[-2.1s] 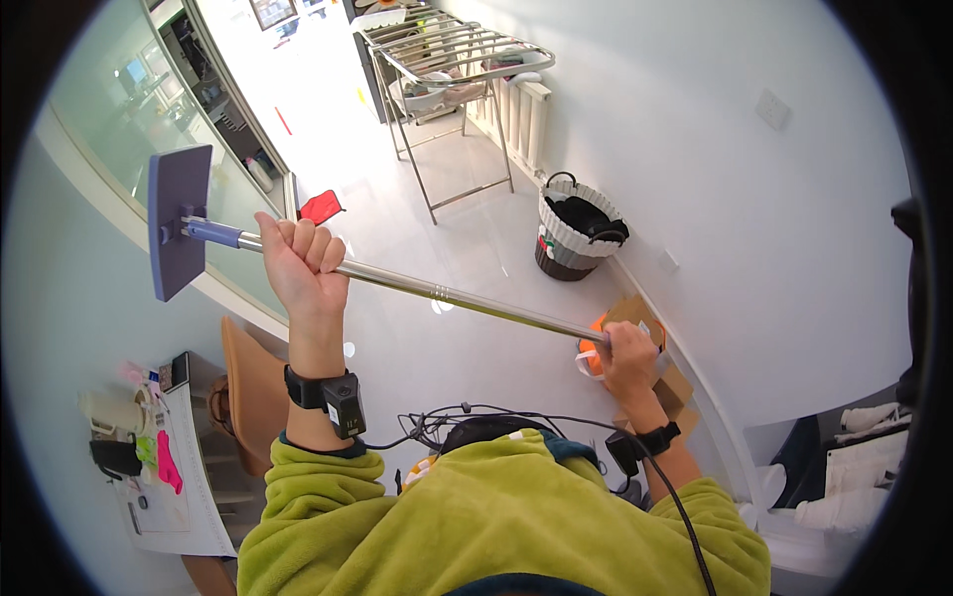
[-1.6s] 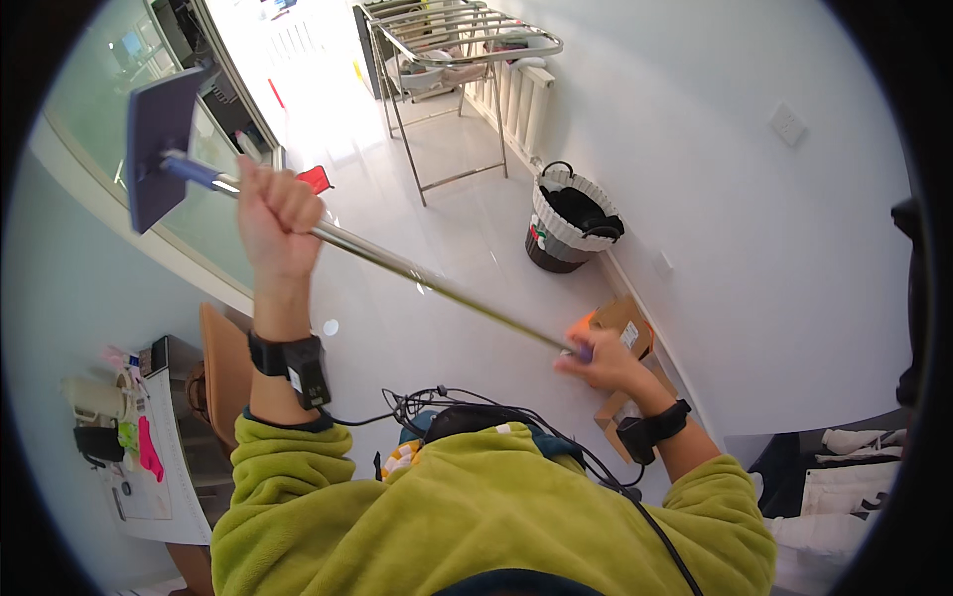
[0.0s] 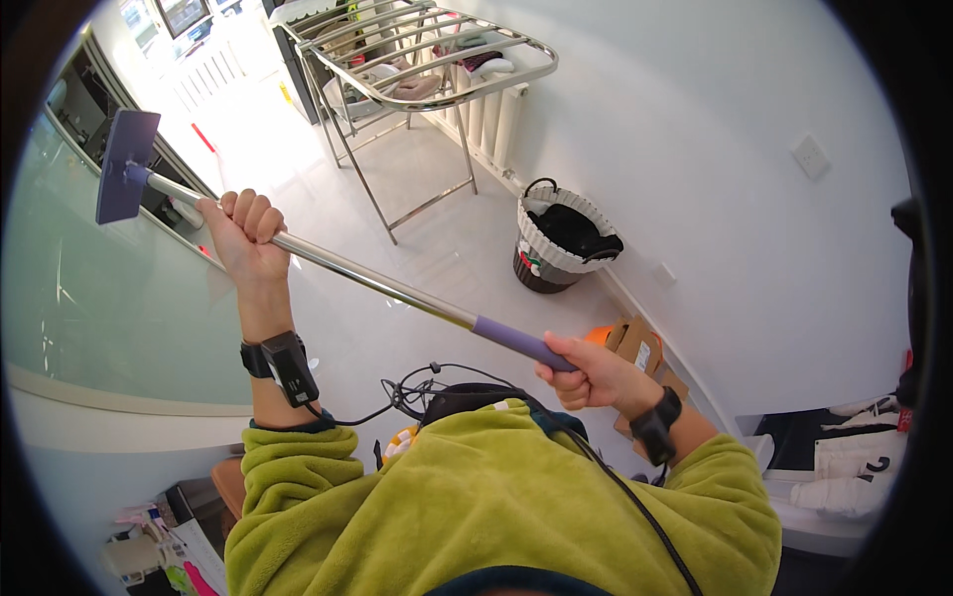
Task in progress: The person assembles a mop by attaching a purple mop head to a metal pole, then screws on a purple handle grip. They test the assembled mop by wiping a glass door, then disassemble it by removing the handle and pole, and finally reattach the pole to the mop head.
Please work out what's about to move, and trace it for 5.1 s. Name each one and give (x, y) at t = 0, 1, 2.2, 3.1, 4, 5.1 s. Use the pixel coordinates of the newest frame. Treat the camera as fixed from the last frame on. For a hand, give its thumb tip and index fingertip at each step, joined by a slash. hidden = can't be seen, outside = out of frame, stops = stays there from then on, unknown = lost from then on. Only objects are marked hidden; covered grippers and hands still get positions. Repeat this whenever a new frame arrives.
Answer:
metal mop pole with purple flat head: (320, 256) (280, 267) (285, 263) (294, 265) (307, 255) (324, 288)
purple handle grip: (529, 346) (530, 351) (542, 374) (523, 352) (509, 326) (593, 392)
left hand: (198, 200)/(230, 216) (211, 239)/(251, 251) (194, 218)/(232, 229) (213, 222)/(242, 239) (274, 230)/(280, 248) (246, 235)/(265, 260)
right hand: (545, 344)/(535, 363) (527, 344)/(524, 361) (535, 360)/(532, 398) (531, 369)/(535, 339) (518, 363)/(520, 302) (644, 379)/(635, 386)

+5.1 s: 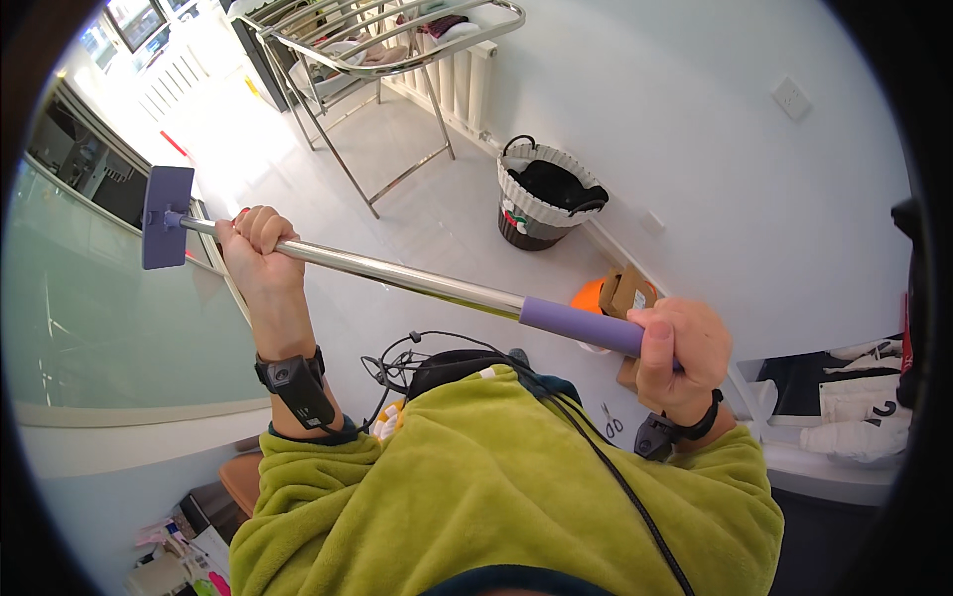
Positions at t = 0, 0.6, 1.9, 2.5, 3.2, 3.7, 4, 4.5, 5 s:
metal mop pole with purple flat head: (298, 250) (309, 236) (289, 225) (250, 224) (257, 235) (261, 235) (262, 237) (247, 239) (265, 248)
purple handle grip: (596, 329) (582, 283) (560, 355) (598, 322) (636, 374) (649, 388) (642, 389) (602, 360) (585, 301)
left hand: (219, 218)/(240, 238) (207, 208)/(236, 225) (168, 158)/(201, 184) (133, 185)/(152, 209) (134, 185)/(157, 214) (135, 181)/(156, 211) (143, 180)/(154, 217) (130, 186)/(154, 221) (125, 200)/(156, 227)
right hand: (648, 310)/(639, 320) (594, 281)/(600, 278) (561, 325)/(560, 380) (612, 300)/(590, 346) (641, 318)/(604, 362) (647, 324)/(611, 369) (640, 323)/(607, 366) (623, 311)/(589, 347) (601, 284)/(608, 292)

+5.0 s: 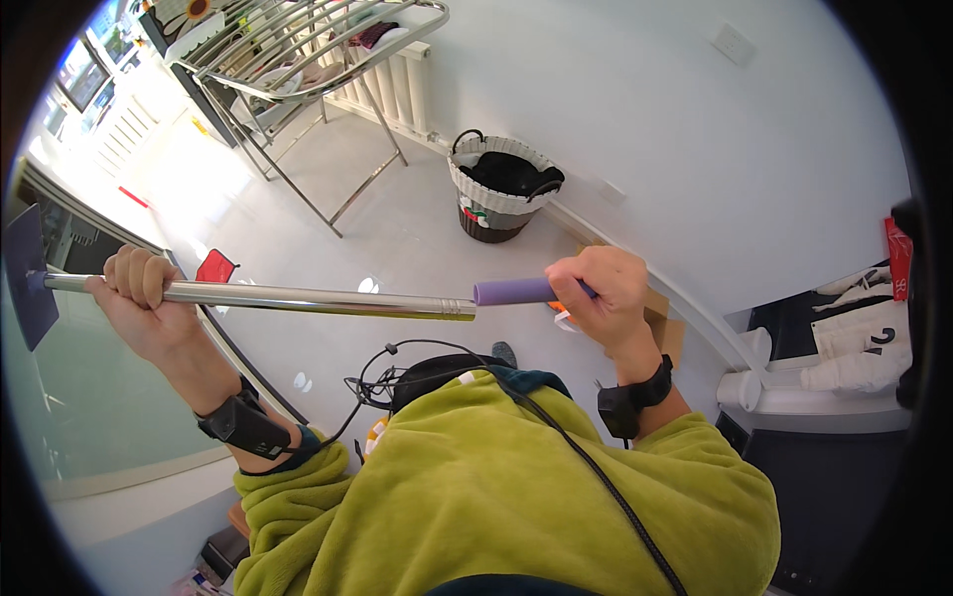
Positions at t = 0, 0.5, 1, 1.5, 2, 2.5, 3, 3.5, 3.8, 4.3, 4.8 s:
metal mop pole with purple flat head: (223, 294) (232, 286) (231, 284) (239, 275) (226, 285) (222, 294) (226, 275) (203, 300) (212, 310) (218, 303) (185, 262)
purple handle grip: (536, 291) (526, 286) (518, 283) (497, 324) (500, 347) (491, 374) (521, 287) (515, 308) (519, 359) (514, 345) (552, 283)
left hand: (89, 274)/(120, 294) (89, 284)/(123, 297) (95, 279)/(127, 295) (119, 245)/(156, 262) (115, 246)/(142, 263) (134, 251)/(156, 272) (155, 278)/(187, 273) (129, 304)/(168, 293) (108, 296)/(141, 300) (94, 272)/(128, 289) (96, 272)/(119, 253)
right hand: (549, 271)/(559, 277) (533, 280)/(547, 272) (518, 279)/(526, 270) (494, 296)/(496, 334) (585, 372)/(512, 335) (563, 378)/(513, 363) (532, 305)/(532, 279) (514, 319)/(508, 293) (506, 339)/(515, 388) (524, 354)/(505, 362) (552, 294)/(558, 261)

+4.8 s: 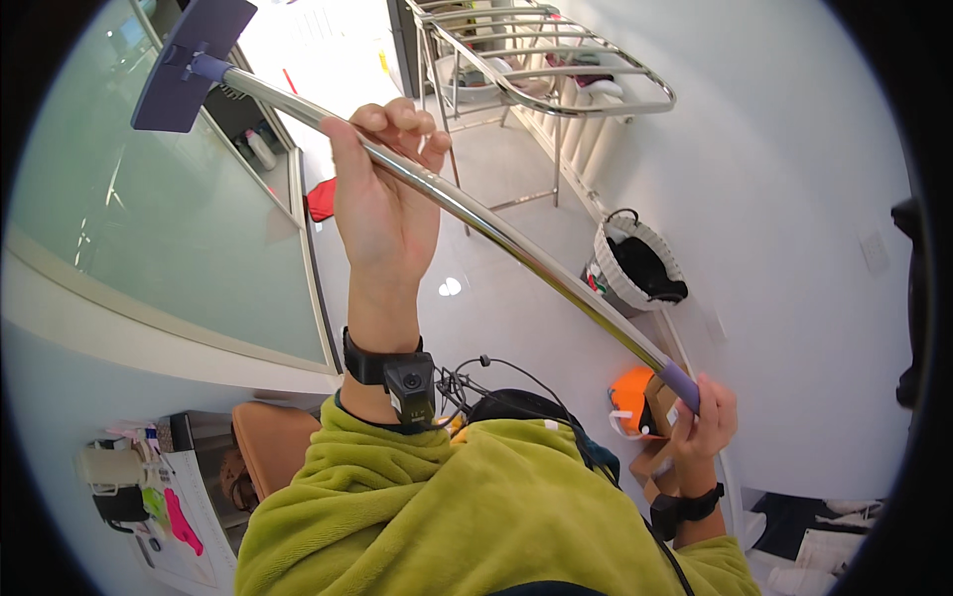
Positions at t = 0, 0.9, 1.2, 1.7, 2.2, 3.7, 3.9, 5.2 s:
metal mop pole with purple flat head: (432, 186) (421, 233) (438, 253) (452, 242) (441, 225) (284, 112) (294, 111) (336, 49)
purple handle grip: (685, 389) (666, 379) (641, 397) (651, 381) (635, 375) (507, 259) (501, 266) (460, 146)
left hand: (321, 120)/(374, 125) (295, 172)/(351, 203) (298, 160)/(335, 197) (303, 149)/(337, 185) (321, 130)/(347, 159) (318, 97)/(323, 117) (329, 108)/(338, 128) (362, 60)/(373, 72)
right hand: (678, 397)/(699, 375) (662, 387)/(669, 370) (648, 396)/(636, 407) (638, 390)/(655, 376) (631, 386)/(648, 359) (560, 309)/(575, 260) (519, 299)/(537, 267) (472, 142)/(470, 149)

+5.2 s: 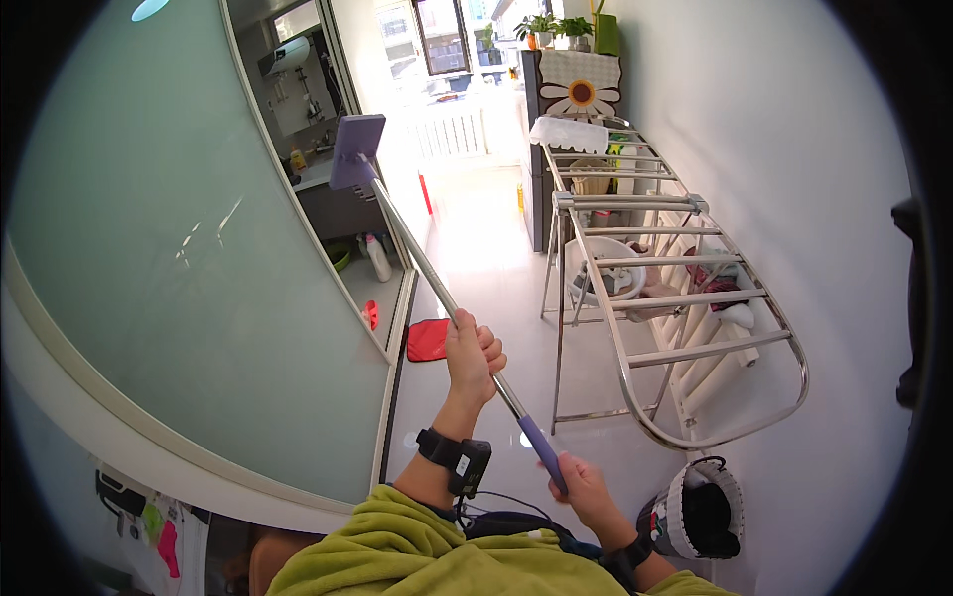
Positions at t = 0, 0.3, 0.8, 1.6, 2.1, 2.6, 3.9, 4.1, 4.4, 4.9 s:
metal mop pole with purple flat head: (432, 279) (433, 257) (418, 210) (372, 169) (368, 155) (373, 151) (371, 150) (378, 152) (366, 161) (364, 164)
purple handle grip: (545, 453) (546, 411) (494, 323) (451, 225) (438, 200) (438, 195) (445, 191) stops
left hand: (460, 307)/(471, 327) (456, 279)/(466, 299) (431, 222)/(438, 237) (387, 180)/(396, 188) (374, 161)/(382, 168) (380, 155)/(387, 164) (384, 156)/(391, 164) (385, 158)/(393, 165) (382, 167)/(390, 175) (382, 167)/(390, 173)
right hand: (558, 459)/(557, 454) (558, 408)/(545, 420) (504, 321)/(489, 336) (457, 222)/(451, 232) (444, 196)/(440, 207) (443, 193)/(439, 201) (448, 191)/(450, 195) (451, 189)/(446, 197) (449, 186)/(448, 194) (446, 197)/(447, 200)

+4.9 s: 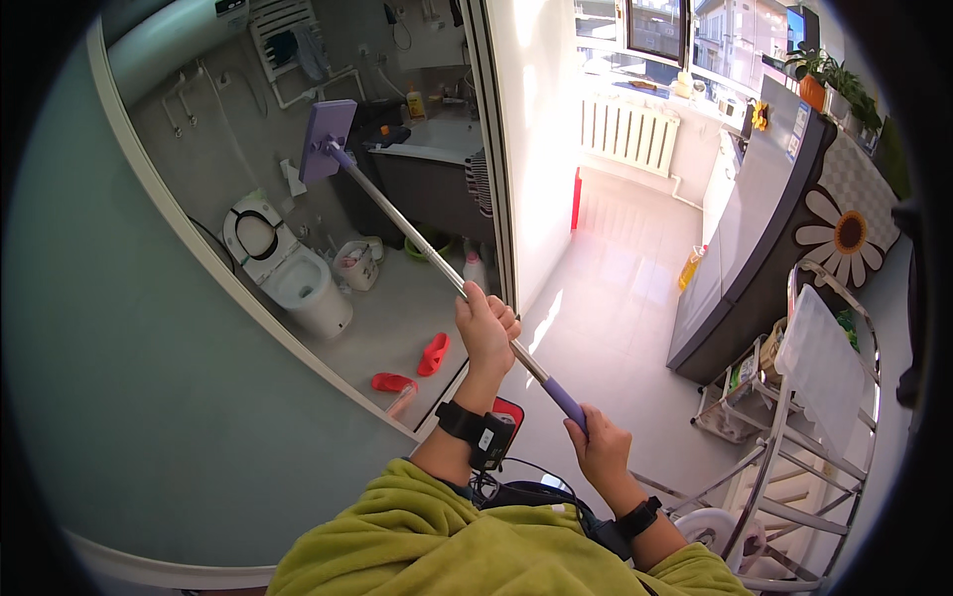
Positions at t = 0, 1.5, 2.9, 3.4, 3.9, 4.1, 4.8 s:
metal mop pole with purple flat head: (429, 253) (411, 208) (470, 242) (367, 450) outside outside outside
purple handle grip: (570, 408) (623, 409) (616, 424) (587, 425) (439, 474) (358, 521) outside
left hand: (467, 279)/(480, 302) (431, 207)/(442, 245) (544, 353)/(551, 341) (197, 417)/(213, 386) outside unknown
right hand: (565, 423)/(566, 414) (624, 429)/(598, 420) (572, 443)/(602, 437) (582, 469)/(591, 445) (442, 523)/(450, 496) (369, 560)/(373, 537) outside

